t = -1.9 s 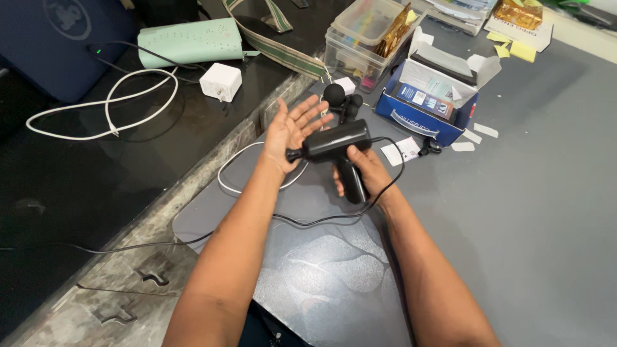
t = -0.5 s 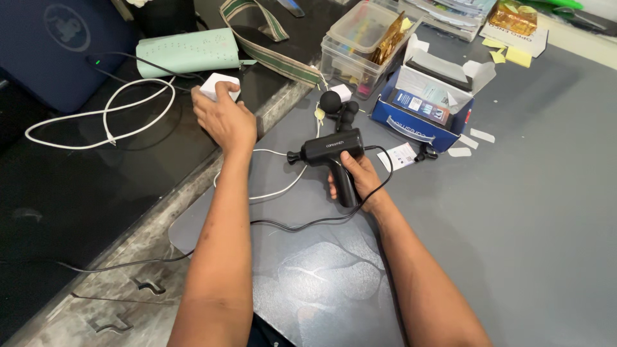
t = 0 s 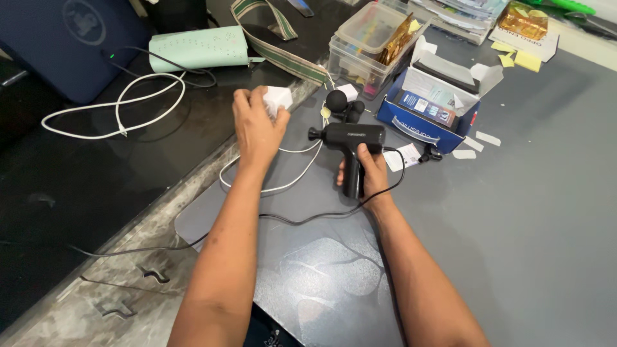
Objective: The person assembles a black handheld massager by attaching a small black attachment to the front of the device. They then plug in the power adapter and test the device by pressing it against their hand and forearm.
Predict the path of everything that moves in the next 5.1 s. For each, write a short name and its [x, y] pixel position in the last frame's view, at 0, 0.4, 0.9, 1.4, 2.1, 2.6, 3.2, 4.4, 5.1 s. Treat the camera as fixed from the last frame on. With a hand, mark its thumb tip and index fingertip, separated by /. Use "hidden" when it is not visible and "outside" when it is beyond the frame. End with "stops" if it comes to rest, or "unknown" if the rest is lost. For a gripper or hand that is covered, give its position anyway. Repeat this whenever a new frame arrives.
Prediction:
black corded massage gun: [353, 141] [355, 140] [358, 141] [373, 134] [366, 136] [324, 101] [312, 108] [324, 117] [327, 111]
white power adapter: [277, 100] [258, 94] [308, 143] [341, 159] [340, 155] [339, 152] [417, 140] [537, 168] hidden
left hand: [280, 109]/[264, 89] [243, 90]/[248, 91] [302, 123]/[302, 125] [339, 140]/[331, 144] [350, 162]/[346, 145] [332, 142]/[328, 121] [322, 143]/[312, 120] [326, 153]/[312, 123] [324, 152]/[309, 122]
right hand: [364, 144]/[350, 150] [366, 142]/[351, 148] [352, 151]/[353, 146] [375, 149]/[356, 138] [365, 149]/[364, 134] [337, 169]/[349, 138] [404, 152]/[430, 145] [444, 149]/[443, 137] [328, 136]/[317, 134]

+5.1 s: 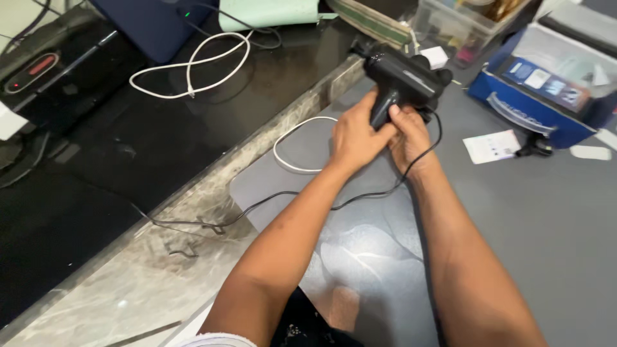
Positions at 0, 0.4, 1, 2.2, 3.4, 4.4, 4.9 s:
black corded massage gun: [400, 79] [417, 83] [422, 100] [412, 110] [389, 112] [400, 114] [393, 105]
left hand: [391, 131]/[375, 92] [396, 120]/[390, 91] [356, 102]/[356, 76] [358, 96]/[363, 83] [328, 83]/[362, 73] [334, 80]/[375, 74] [353, 91]/[380, 84]
right hand: [397, 111]/[384, 108] [409, 99]/[390, 98] [397, 121]/[395, 113] [393, 131]/[394, 126] [386, 131]/[391, 123] [398, 129]/[399, 130] [381, 127]/[392, 109]

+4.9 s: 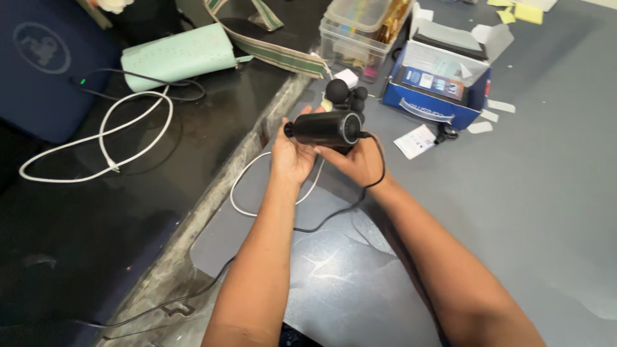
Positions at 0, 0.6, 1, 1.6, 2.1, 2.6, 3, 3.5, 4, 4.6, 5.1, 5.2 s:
black corded massage gun: [326, 130] [336, 115] [334, 140] [343, 124] [343, 133] [330, 133] [330, 131] [331, 137] [334, 118] [318, 147] [332, 131] [333, 126]
left hand: [284, 120]/[308, 110] [271, 114]/[304, 114] [255, 117]/[300, 106] [264, 117]/[298, 109] [261, 110]/[298, 99] [273, 113]/[299, 95] [280, 117]/[301, 98] [279, 113]/[299, 102] [293, 115]/[304, 106] [264, 111]/[290, 101] [287, 113]/[306, 105] [285, 112]/[306, 105]
right hand: [320, 152]/[326, 133] [329, 132]/[336, 129] [334, 157]/[333, 153] [338, 148]/[349, 133] [342, 154]/[347, 145] [330, 153]/[332, 139] [326, 154]/[330, 141] [330, 159]/[332, 143] [331, 138]/[339, 136] [321, 170]/[323, 151] [326, 150]/[336, 139] [326, 147]/[339, 133]

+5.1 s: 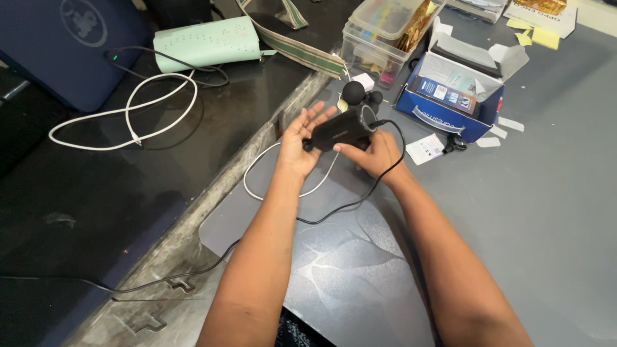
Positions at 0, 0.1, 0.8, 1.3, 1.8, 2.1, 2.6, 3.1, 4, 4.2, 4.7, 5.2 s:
black corded massage gun: [344, 131] [345, 126] [346, 126] [379, 106] [345, 134] [343, 140] [349, 130] [345, 139] [345, 130] [340, 134] [344, 123] [345, 123]
left hand: [302, 110]/[321, 105] [301, 109]/[322, 105] [285, 107]/[321, 107] [302, 105]/[340, 104] [276, 102]/[323, 99] [276, 104]/[310, 103] [277, 106]/[315, 103] [292, 113]/[311, 107] [309, 115]/[325, 103] [304, 112]/[322, 103] [318, 108]/[345, 106] [319, 106]/[350, 119]
right hand: [337, 149]/[347, 139] [337, 146]/[351, 134] [342, 144]/[353, 147] [367, 116]/[378, 120] [344, 144]/[346, 150] [343, 158]/[350, 155] [347, 148]/[350, 142] [344, 156]/[345, 152] [340, 147]/[345, 142] [335, 154]/[340, 141] [338, 150]/[361, 107] [326, 153]/[350, 112]

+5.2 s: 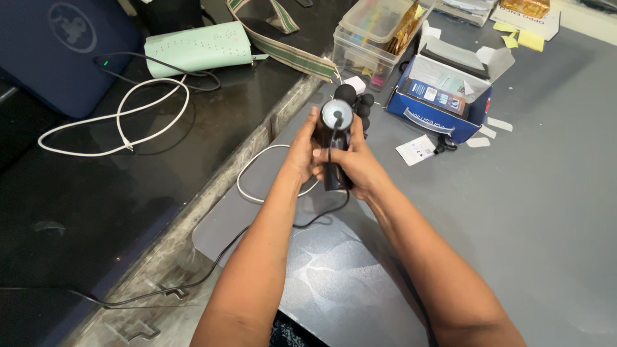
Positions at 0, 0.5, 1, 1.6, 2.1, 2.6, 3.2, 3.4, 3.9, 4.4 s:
black corded massage gun: [335, 125] [334, 131] [325, 131] [336, 128] [336, 123] [334, 145] [317, 171] [322, 157] [338, 140] [337, 143]
left hand: [311, 110]/[341, 122] [307, 105]/[329, 100] [304, 109]/[329, 121] [305, 111]/[332, 110] [297, 111]/[313, 107] [329, 146]/[331, 118] [337, 157]/[334, 130] [336, 150]/[335, 120] [331, 150]/[332, 123] [330, 151]/[333, 119]
right hand: [318, 155]/[341, 115] [328, 158]/[334, 104] [332, 147]/[331, 105] [322, 148]/[336, 103] [328, 139]/[332, 128] [338, 161]/[337, 159] [328, 188]/[323, 185] [331, 175]/[328, 171] [341, 155]/[341, 154] [346, 152]/[344, 161]

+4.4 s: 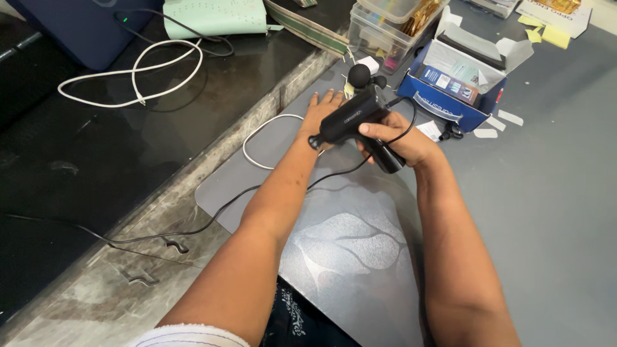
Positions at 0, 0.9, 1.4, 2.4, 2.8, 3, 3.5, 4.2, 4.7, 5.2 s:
black corded massage gun: [354, 120] [318, 140] [345, 121] [357, 127] [347, 141] [331, 159] [342, 126] [325, 142] [350, 118] [364, 100]
left hand: [344, 131]/[351, 99] [353, 127]/[348, 99] [352, 128]/[353, 102] [348, 121]/[347, 103] [349, 135]/[346, 110] [355, 126]/[348, 102] [354, 138]/[357, 99] [350, 127]/[348, 105] [349, 127]/[354, 100] [356, 124]/[351, 102]
right hand: [361, 128]/[358, 138] [330, 152]/[320, 151] [351, 135]/[349, 142] [363, 146]/[367, 145] [363, 153]/[353, 151] [356, 172]/[338, 169] [351, 141]/[346, 143] [344, 150]/[324, 154] [358, 134]/[355, 138] [359, 116]/[361, 115]

